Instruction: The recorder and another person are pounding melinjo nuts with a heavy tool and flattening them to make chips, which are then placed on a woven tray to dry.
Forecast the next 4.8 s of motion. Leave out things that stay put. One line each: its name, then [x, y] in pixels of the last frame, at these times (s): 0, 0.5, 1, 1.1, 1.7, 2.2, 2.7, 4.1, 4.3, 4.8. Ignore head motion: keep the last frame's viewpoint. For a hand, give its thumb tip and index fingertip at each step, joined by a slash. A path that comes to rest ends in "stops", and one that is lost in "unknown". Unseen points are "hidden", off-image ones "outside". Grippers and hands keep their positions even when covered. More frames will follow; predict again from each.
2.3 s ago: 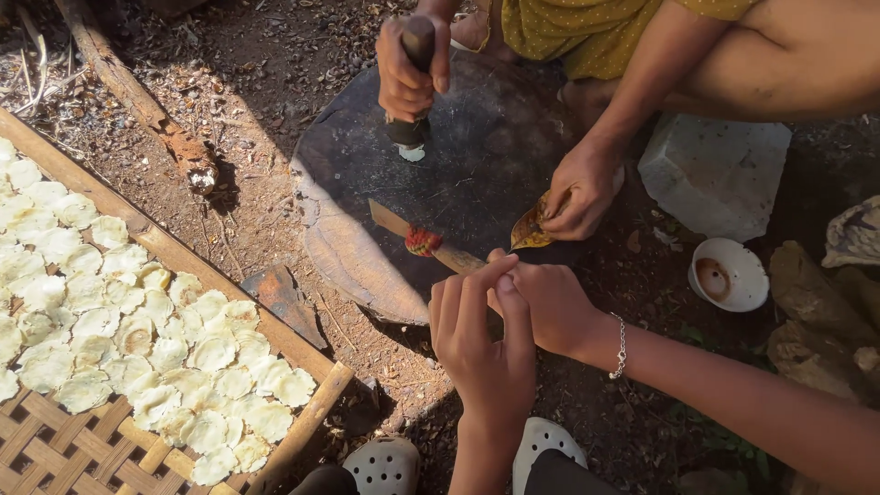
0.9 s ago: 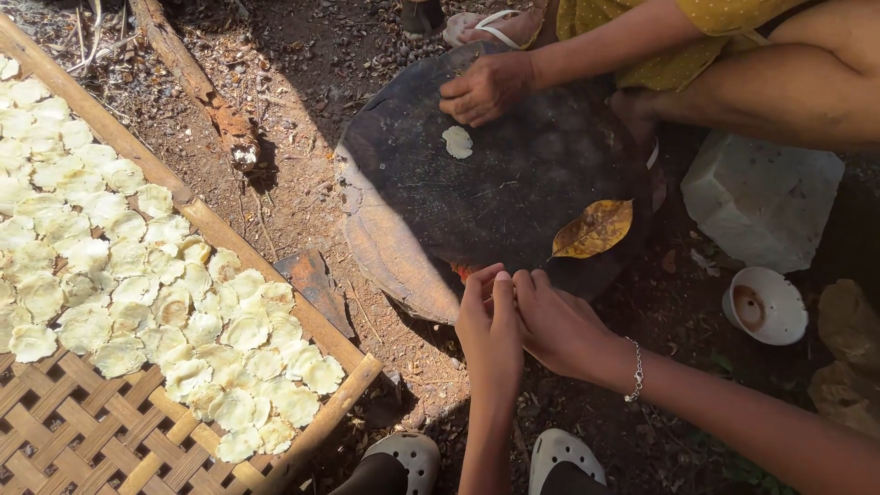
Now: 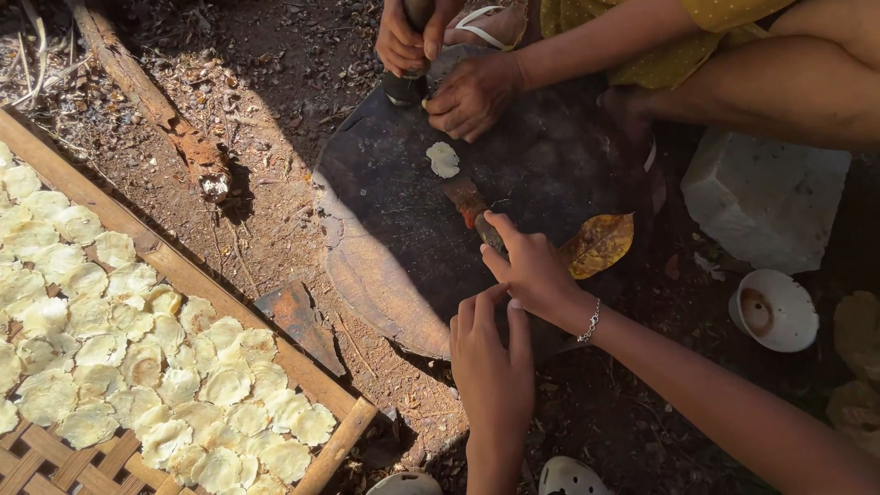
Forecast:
wooden-handled scraper with red binding: [476, 220] [478, 214] [470, 221] [473, 225] [467, 222] [466, 208] [463, 207] [476, 290] stops
left hand: [513, 303]/[505, 292] [483, 266]/[484, 273] [480, 249]/[466, 240] [485, 252]/[473, 241] [488, 265]/[465, 253] [484, 248]/[464, 236] [478, 248]/[458, 237] [509, 325]/[481, 310] stops
right hand: [484, 250]/[486, 215] [484, 246]/[490, 210] [468, 250]/[482, 211] [471, 251]/[491, 241] [466, 262]/[482, 216] [467, 241]/[479, 203] [460, 238]/[474, 201] [480, 321]/[492, 278] stops

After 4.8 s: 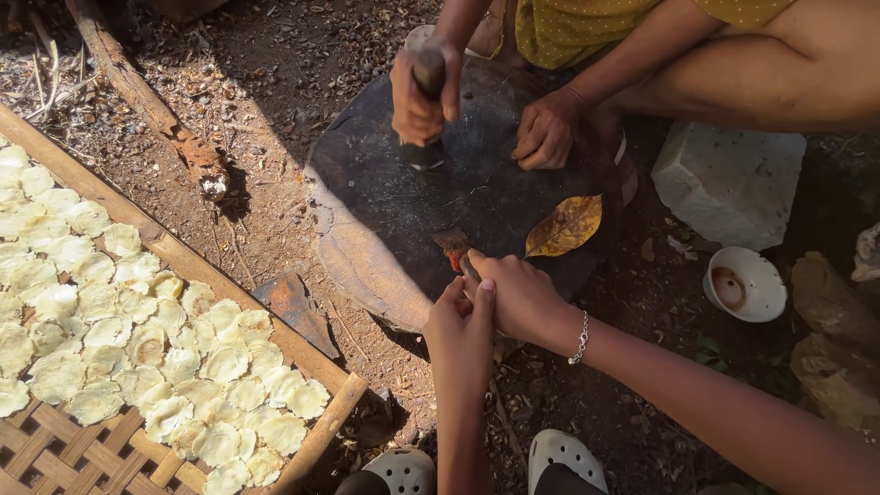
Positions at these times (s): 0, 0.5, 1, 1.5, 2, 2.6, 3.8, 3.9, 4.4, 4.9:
wooden-handled scraper with red binding: [459, 260] [460, 258] [459, 259] [460, 259] [461, 259] [463, 257] [444, 182] [442, 177] [440, 179] [449, 187]
left hand: [487, 282]/[466, 276] [486, 281]/[466, 277] [486, 284]/[463, 279] [488, 285]/[464, 279] [487, 283]/[467, 277] [497, 283]/[468, 273] [461, 214]/[445, 213] [453, 211]/[437, 212] [455, 207]/[444, 207] [446, 226]/[427, 220]
right hand: [464, 283]/[474, 250] [465, 283]/[474, 248] [464, 285]/[474, 249] [465, 285]/[474, 250] [466, 284]/[474, 249] [469, 281]/[480, 247] [445, 209]/[457, 183] [440, 211]/[455, 176] [441, 202]/[453, 177] [455, 219]/[463, 186]

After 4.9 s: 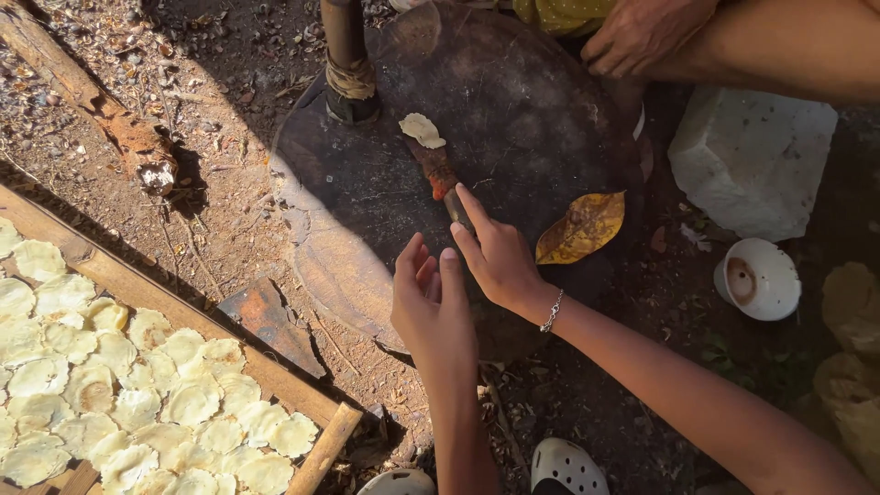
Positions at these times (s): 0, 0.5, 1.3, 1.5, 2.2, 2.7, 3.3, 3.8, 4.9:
wooden-handled scraper with red binding: [445, 187] [442, 186] [530, 284] [528, 239] [480, 216] [467, 215] stops
flat pale melinjo chip: [422, 131] [420, 134] [509, 308] [510, 321] [510, 321] [510, 321] [508, 343] [492, 351] [294, 414]
left hand: [447, 250]/[421, 235] [434, 271]/[410, 254] [448, 316]/[439, 293] [462, 323]/[454, 299] [456, 342]/[442, 315] [460, 343]/[444, 324] [448, 338]/[439, 325] [452, 335]/[439, 325] [311, 375]/[309, 350]
right hand: [455, 228]/[461, 182] [444, 229]/[454, 187] [611, 335]/[561, 332] [591, 308]/[570, 266] [486, 295]/[485, 256] [490, 313]/[486, 280] [494, 318]/[497, 296] [492, 325]/[493, 311] [348, 354]/[343, 344]

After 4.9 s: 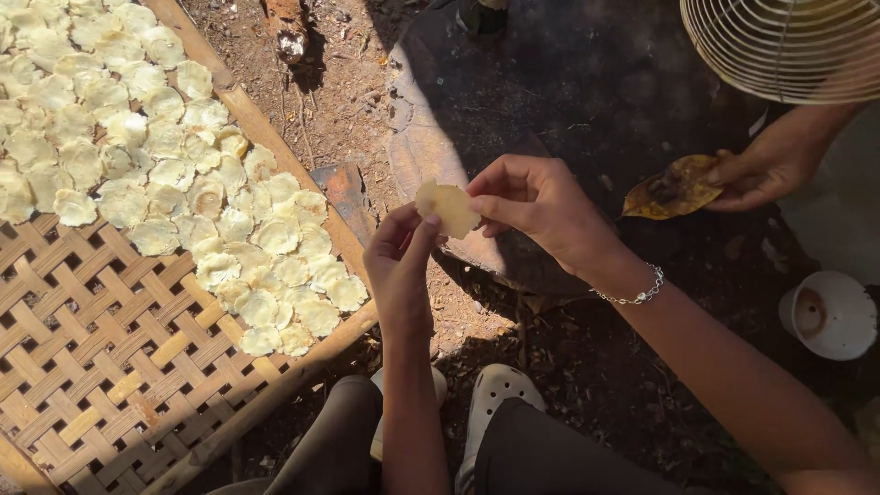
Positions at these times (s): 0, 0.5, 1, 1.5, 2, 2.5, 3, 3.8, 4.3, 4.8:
flat pale melinjo chip: [448, 209] [246, 282] [207, 359] [215, 379] [206, 380] [222, 350] stops
left hand: [433, 218]/[431, 203] [259, 285]/[267, 274] [234, 351]/[231, 349] [221, 381]/[221, 378] [187, 372]/[184, 369] [162, 371]/[158, 368] [174, 383]/[155, 377] [298, 255]/[243, 212] [499, 237]/[486, 152] [602, 207]/[583, 131]
right hand: [477, 203]/[471, 198] [292, 254]/[289, 251] [231, 335]/[228, 329] [238, 366]/[239, 363] [222, 366]/[219, 351] [210, 377]/[203, 359] [206, 416]/[149, 381] [296, 247]/[289, 179] [529, 193]/[568, 114] [655, 179]/[723, 87]

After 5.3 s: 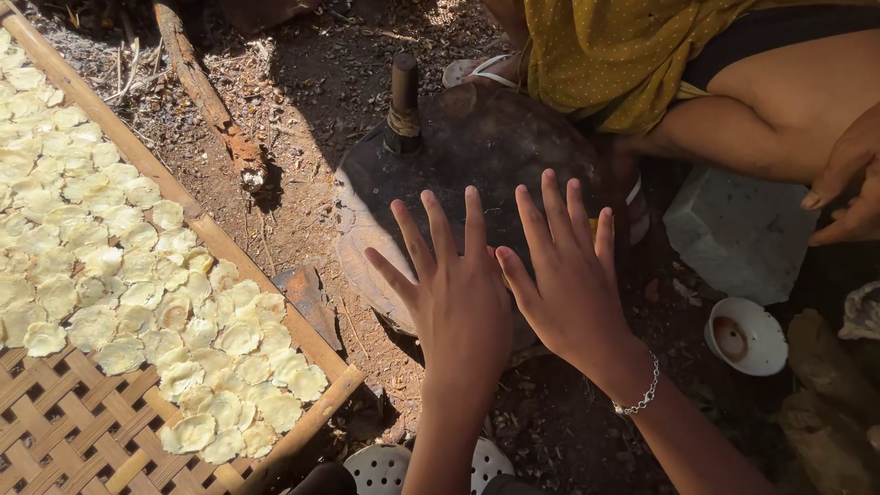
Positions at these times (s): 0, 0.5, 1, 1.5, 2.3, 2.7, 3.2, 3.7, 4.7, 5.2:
wooden-handled scraper with red binding: [477, 257] [477, 257] [477, 257] [477, 257] [477, 257] [477, 257] [477, 257] [477, 257] [525, 294] [507, 289]
left hand: [487, 250]/[463, 192] [490, 293]/[471, 214] [494, 287]/[501, 183] [491, 338]/[480, 239] [441, 410]/[443, 368] [455, 369]/[477, 295] [491, 369]/[478, 321] [475, 362]/[473, 309] [494, 343]/[458, 309] [491, 341]/[460, 308]
right hand: [500, 254]/[527, 189] [495, 276]/[520, 207] [506, 264]/[529, 185] [486, 321]/[529, 225] [501, 372]/[500, 354] [465, 336]/[478, 268] [493, 375]/[500, 309] [517, 322]/[529, 282] [519, 335]/[550, 294] [508, 338]/[527, 293]

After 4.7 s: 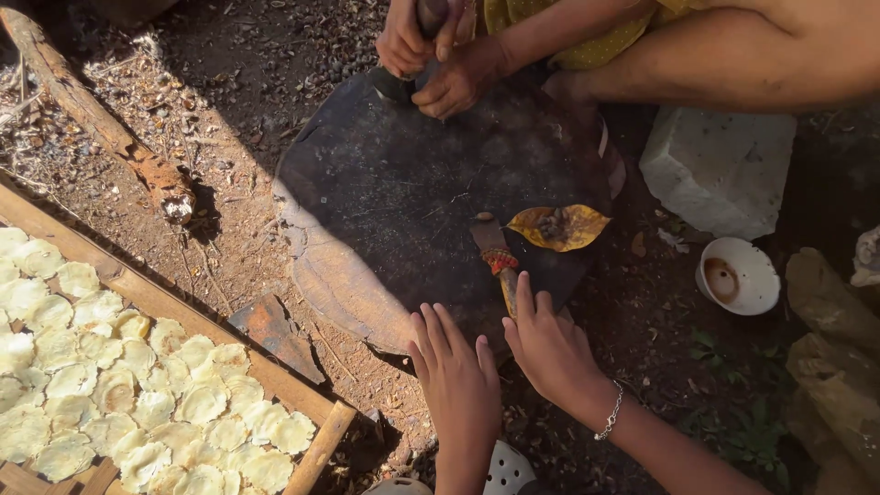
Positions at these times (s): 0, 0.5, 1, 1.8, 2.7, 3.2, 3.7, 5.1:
wooden-handled scraper with red binding: [502, 264] [483, 270] [470, 274] [482, 292] [475, 273] [481, 310] [472, 320] [501, 303]
left hand: [480, 336]/[435, 308] [476, 334]/[437, 305] [471, 337]/[442, 311] [470, 341]/[443, 312] [485, 345]/[473, 320] [484, 338]/[481, 360] [462, 335]/[467, 341] [467, 339]/[473, 362]
right hand: [505, 321]/[528, 270] [494, 326]/[504, 273] [486, 313]/[501, 258] [512, 339]/[514, 290] [505, 319]/[516, 293] [529, 343]/[539, 315] [520, 358]/[526, 332] [540, 336]/[551, 320]

